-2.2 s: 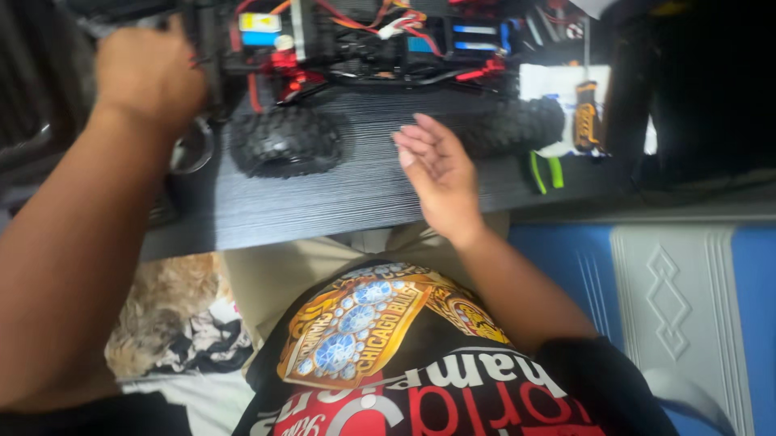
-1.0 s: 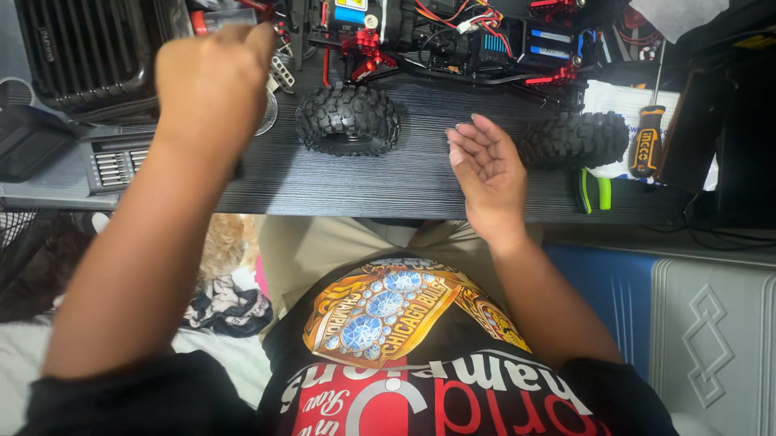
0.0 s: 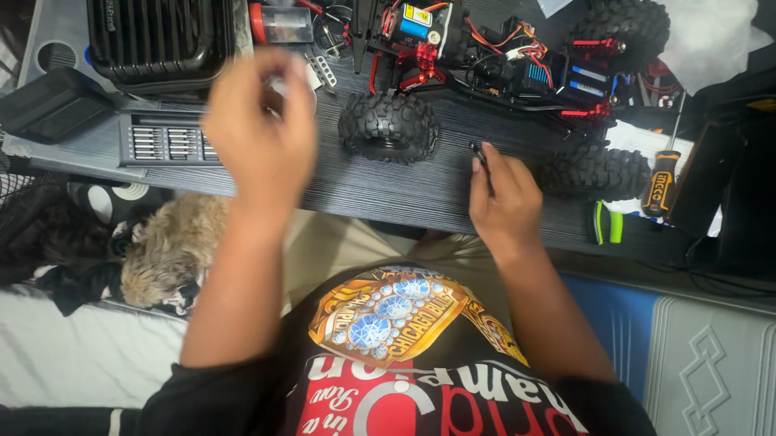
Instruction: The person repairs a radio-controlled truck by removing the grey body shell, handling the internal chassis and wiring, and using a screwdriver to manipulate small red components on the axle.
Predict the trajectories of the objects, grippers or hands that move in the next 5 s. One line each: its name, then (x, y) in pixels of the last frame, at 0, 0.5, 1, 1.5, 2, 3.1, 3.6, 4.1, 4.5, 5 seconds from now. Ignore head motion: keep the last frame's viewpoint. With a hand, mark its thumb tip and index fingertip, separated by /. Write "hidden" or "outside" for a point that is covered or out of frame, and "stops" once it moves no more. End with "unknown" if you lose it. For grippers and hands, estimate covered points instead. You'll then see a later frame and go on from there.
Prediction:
red and black shock absorber: hidden hidden hidden hidden hidden (686, 137) (673, 139) (676, 132) (668, 134) (655, 136)
left hand: (307, 75)/(309, 72) (324, 41)/(327, 35) (321, 37)/(323, 42) (311, 34)/(323, 19) (281, 56)/(284, 44) (577, 144)/(574, 142) (558, 172)/(553, 183) (575, 158)/(563, 175) (580, 170)/(581, 173) (590, 174)/(598, 157)
right hand: (478, 165)/(483, 147) (479, 163)/(488, 146) (483, 164)/(498, 142) (484, 165)/(500, 145) (492, 164)/(511, 142) (698, 140)/(715, 135) (681, 148)/(690, 131) (682, 140)/(692, 127) (676, 141)/(682, 128) (665, 142)/(671, 130)

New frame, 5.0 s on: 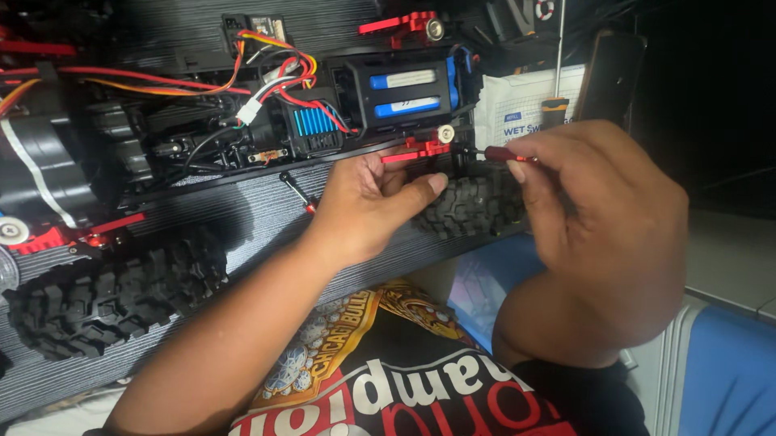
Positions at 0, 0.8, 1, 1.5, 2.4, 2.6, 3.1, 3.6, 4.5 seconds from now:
red and black shock absorber: (501, 154) (498, 154) (495, 159) (480, 156) (504, 162) (508, 164) (521, 162) (512, 158) (511, 158)
left hand: (439, 184)/(444, 148) (439, 185)/(437, 140) (442, 184)/(444, 141) (413, 164)/(410, 193) (398, 149)/(447, 163) (399, 149)/(450, 165) (393, 159)/(454, 147) (423, 155)/(444, 151) (441, 136)/(439, 110)
right hand: (519, 158)/(523, 142) (515, 157)/(518, 142) (516, 165)/(517, 148) (483, 167)/(486, 141) (496, 162)/(503, 151) (502, 162)/(508, 153) (510, 161)/(515, 163) (506, 159)/(507, 156) (499, 168)/(503, 162)

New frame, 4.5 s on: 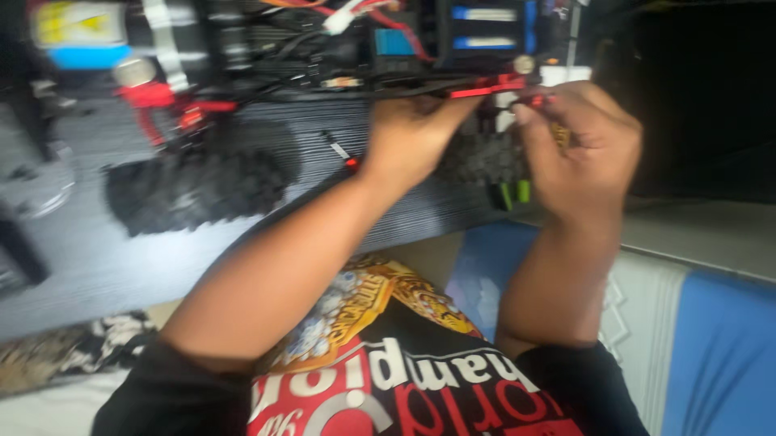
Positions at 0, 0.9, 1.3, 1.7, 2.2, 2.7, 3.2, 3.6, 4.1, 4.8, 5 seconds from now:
red and black shock absorber: (531, 102) (529, 111) (519, 101) (524, 96) (531, 106) (531, 109) (529, 104) (528, 100) (517, 94) (512, 100) (512, 99)
left hand: (473, 91)/(472, 73) (476, 97)/(482, 86) (471, 89)/(471, 92) (469, 95)/(471, 84) (486, 99)/(489, 81) (486, 102)/(489, 82) (484, 94)/(483, 86) (482, 86)/(478, 80) (478, 83)/(479, 80) (473, 88)/(480, 81) (472, 87)/(479, 77)
right hand: (521, 111)/(524, 106) (514, 123)/(519, 109) (504, 116)/(519, 105) (499, 111)/(521, 108) (510, 110)/(521, 102) (513, 116)/(523, 106) (509, 110)/(532, 123) (508, 107)/(537, 124) (503, 107)/(529, 115) (497, 116)/(518, 113) (495, 115)/(517, 111)

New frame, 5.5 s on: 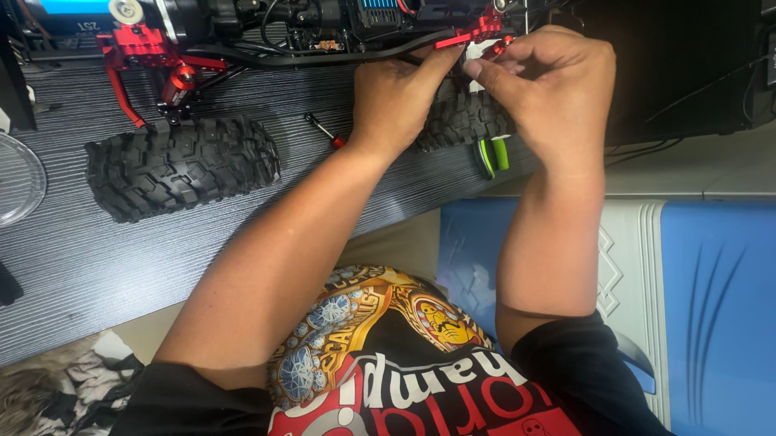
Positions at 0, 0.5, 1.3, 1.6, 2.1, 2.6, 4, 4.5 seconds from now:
right hand: (480, 73)/(496, 61) (476, 70)/(494, 64) (481, 67)/(497, 62) (479, 66)/(495, 58) (480, 60)/(500, 56) (486, 55)/(506, 50) (494, 54)/(511, 54) (494, 56)/(507, 53)

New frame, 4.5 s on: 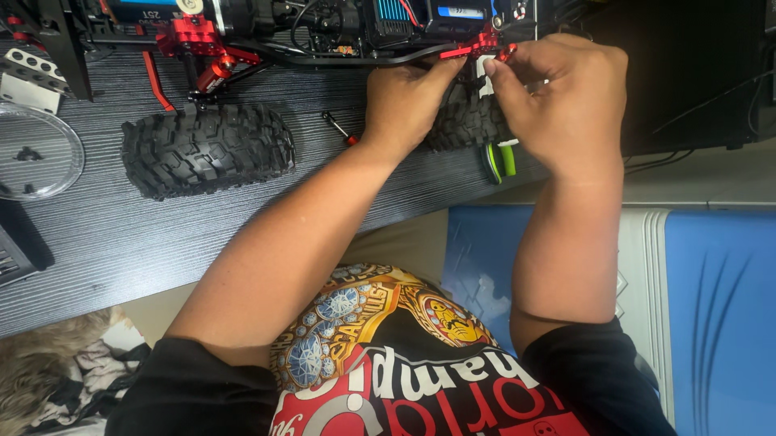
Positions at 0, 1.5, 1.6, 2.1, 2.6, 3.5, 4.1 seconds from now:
red and black shock absorber: (502, 56) (459, 174) (427, 173) (408, 157) (424, 151) stops
black and orange INGCO screwdriver: hidden (541, 73) (541, 73) (541, 73) (541, 73) (541, 73) (553, 64)
left hand: (460, 58)/(456, 55) (465, 62)/(460, 56) (464, 65)/(459, 65) (458, 62)/(460, 63) (447, 56)/(454, 68) (473, 50)/(478, 59) (492, 71)/(485, 78)
right hand: (500, 68)/(512, 65) (451, 168)/(467, 159) (426, 175)/(440, 162) (432, 180)/(424, 151) (499, 156)/(520, 150) (511, 159)/(542, 148) (552, 108)/(578, 97)

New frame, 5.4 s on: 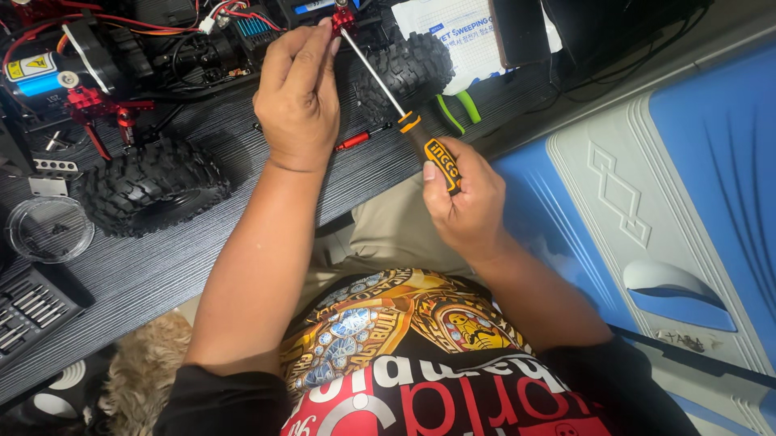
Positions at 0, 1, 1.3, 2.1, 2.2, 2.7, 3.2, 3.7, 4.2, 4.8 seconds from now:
right hand: (429, 163)/(439, 140) (416, 168)/(433, 137) (424, 165)/(434, 133) (405, 168)/(419, 128) (406, 166)/(420, 126) (404, 167)/(434, 126) (416, 166)/(432, 136) (416, 158)/(432, 128) (416, 159)/(430, 131) (413, 158)/(419, 128)

